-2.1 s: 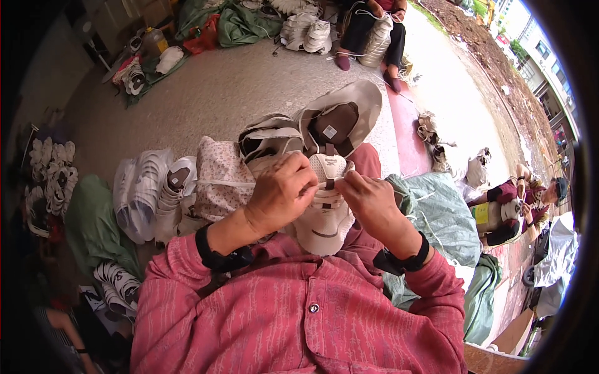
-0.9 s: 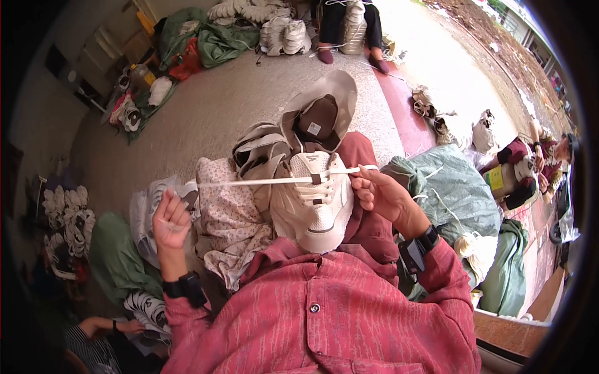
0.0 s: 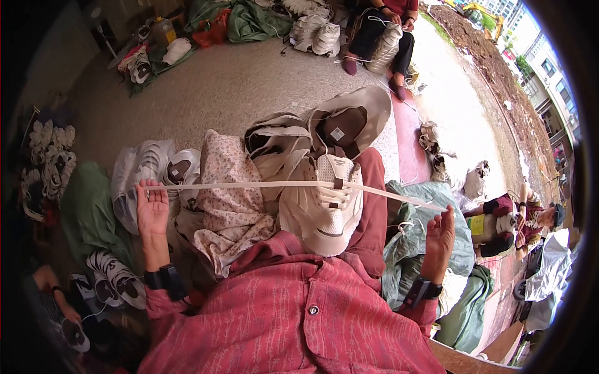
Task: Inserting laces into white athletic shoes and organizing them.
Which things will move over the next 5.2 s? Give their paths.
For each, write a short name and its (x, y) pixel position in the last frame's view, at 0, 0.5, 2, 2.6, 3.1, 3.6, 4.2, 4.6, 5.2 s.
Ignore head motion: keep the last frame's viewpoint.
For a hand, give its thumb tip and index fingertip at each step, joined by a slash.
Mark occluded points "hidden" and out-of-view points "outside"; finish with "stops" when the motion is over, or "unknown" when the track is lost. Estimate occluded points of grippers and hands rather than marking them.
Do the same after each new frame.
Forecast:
flat white shoelace: (335, 190) (334, 189) (339, 190) (322, 181) (329, 184) (322, 183) (341, 186) (335, 188) (330, 188)
left hand: (133, 184)/(142, 178) (271, 177)/(280, 173) (339, 177)/(339, 173) (196, 116)/(197, 114) (289, 173)/(294, 175) (303, 184)/(303, 190) (314, 176)/(307, 178) (308, 179)/(317, 162) (304, 186)/(308, 172)
right hand: (451, 212)/(447, 206) (433, 201)/(428, 199) (352, 192)/(351, 172) (355, 181)/(350, 170) (347, 176)/(345, 168) (333, 170)/(333, 161) (440, 151)/(436, 144) (400, 172)/(400, 170) (325, 178)/(321, 175)

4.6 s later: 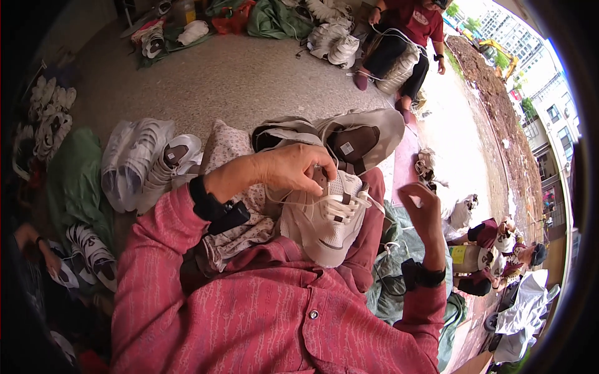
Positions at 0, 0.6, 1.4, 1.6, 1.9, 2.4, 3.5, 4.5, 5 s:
flat white shoelace: (343, 201) (337, 200) (341, 200) (342, 201) (341, 202) (327, 194) (341, 198) (342, 199) (345, 202)
left hand: (318, 189)/(329, 173) (312, 194)/(318, 182) (318, 203)/(318, 187) (324, 205)/(321, 193) (328, 196)/(322, 195) (327, 196)/(317, 205) (323, 206)/(322, 203) (342, 176)/(345, 173) (342, 192)/(343, 182)
right hand: (403, 196)/(403, 194) (334, 190)/(331, 186) (355, 160)/(354, 158) (371, 142)/(362, 145) (368, 139)/(364, 144) (458, 163)/(458, 166) (359, 210)/(360, 199) (376, 208)/(372, 200) (393, 162)/(392, 153)

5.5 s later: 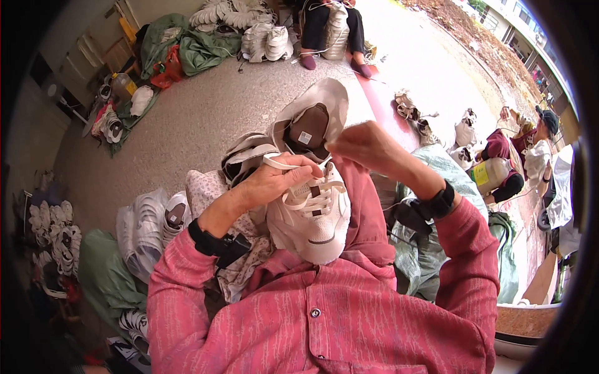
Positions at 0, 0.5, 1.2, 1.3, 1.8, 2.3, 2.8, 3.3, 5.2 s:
left hand: (313, 172)/(321, 175) (304, 163)/(307, 181) (231, 168)/(224, 167) (224, 170)/(218, 168) (201, 173)/(205, 164) (265, 185)/(273, 191) (273, 189)/(277, 199) (281, 190)/(281, 202) (287, 176)/(286, 174)
right hand: (333, 148)/(336, 158) (334, 148)/(324, 155) (395, 143)/(384, 138) (402, 147)/(391, 139) (409, 146)/(399, 140) (360, 161)/(352, 169) (345, 170)/(350, 182) (339, 169)/(334, 158) (311, 147)/(313, 144)

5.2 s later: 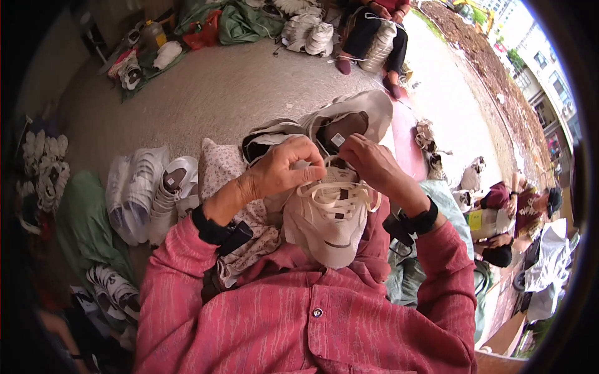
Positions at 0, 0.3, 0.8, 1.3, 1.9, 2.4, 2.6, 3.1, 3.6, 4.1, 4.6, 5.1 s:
left hand: (323, 174)/(319, 171) (329, 191)/(321, 180) (329, 199)/(313, 188) (347, 181)/(348, 179) (350, 180)/(350, 176) (349, 175)/(353, 171) (322, 162)/(322, 162) (259, 136)/(260, 137) (285, 178)/(301, 160) (311, 209)/(323, 190) (314, 210)/(317, 200) (322, 190)/(323, 191)
right hand: (347, 152)/(348, 149) (346, 153)/(349, 152) (364, 167)/(363, 176) (367, 180)/(360, 190) (370, 171)/(363, 190) (409, 172)/(387, 148) (392, 183)/(378, 163) (370, 191)/(363, 169) (368, 185)/(362, 177) (363, 195)/(373, 184) (377, 199)/(369, 187) (371, 208)/(365, 198)

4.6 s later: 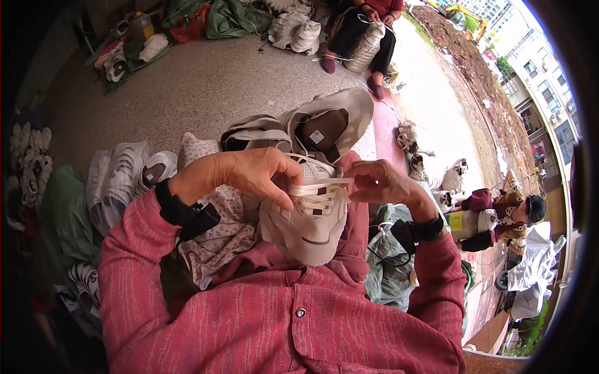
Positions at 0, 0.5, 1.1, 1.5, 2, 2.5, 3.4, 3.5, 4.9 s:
white laced shoe upper: (307, 216) (306, 215) (305, 215) (306, 213) (306, 214) (306, 212) (305, 213) (305, 213) (313, 177)
flat white shoelace: (316, 190) (318, 190) (318, 189) (319, 188) (319, 188) (319, 187) (318, 190) (318, 190) (326, 164)
left hand: (290, 207)/(293, 196) (298, 186)/(300, 188) (294, 193)/(295, 190) (293, 194)/(294, 192) (294, 198)/(287, 193) (294, 198)/(290, 193) (293, 206)/(287, 199) (293, 207)/(286, 200) (269, 182)/(272, 151)
right hand: (355, 197)/(347, 184) (349, 206)/(343, 195) (346, 196)/(351, 209) (357, 186)/(355, 190) (365, 189)/(358, 184) (352, 192)/(352, 179) (352, 195)/(353, 183) (352, 195)/(354, 184) (345, 203)/(338, 182)

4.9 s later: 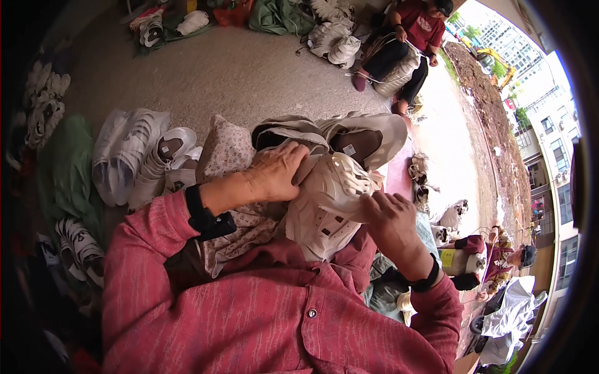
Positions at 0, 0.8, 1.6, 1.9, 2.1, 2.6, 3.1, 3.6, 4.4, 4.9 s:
white laced shoe upper: (339, 187) (370, 137) (374, 135) (391, 131) (424, 139) (396, 158) (403, 166) stops
flat white shoelace: (354, 178) hidden hidden hidden hidden hidden (412, 159) stops
stack of nested white shoe uppers: (361, 138) (355, 139) (367, 142) (388, 150) (442, 183) (383, 164) (387, 173) stops
white unlaced shoe upper: (320, 229) (339, 195) (329, 198) (331, 242) (349, 284) (340, 245) (333, 246) (352, 259) (354, 235) (352, 232)
left hand: (296, 183)/(305, 154) (320, 155)/(327, 144) (348, 162)/(329, 161) (323, 197)/(299, 184) (304, 217)/(287, 206) (358, 186)/(326, 178) (340, 226)/(347, 171) (329, 251)/(337, 203) (343, 208)/(347, 186) (361, 207)/(356, 191)
right hand: (368, 218)/(366, 197) (382, 130)/(388, 135) (397, 133)/(392, 141) (436, 124)/(428, 118) (498, 150)/(493, 132) (432, 168)/(428, 163) (356, 205)/(367, 180) (388, 210)/(378, 189) (317, 288)/(312, 273) (303, 261)/(303, 254)

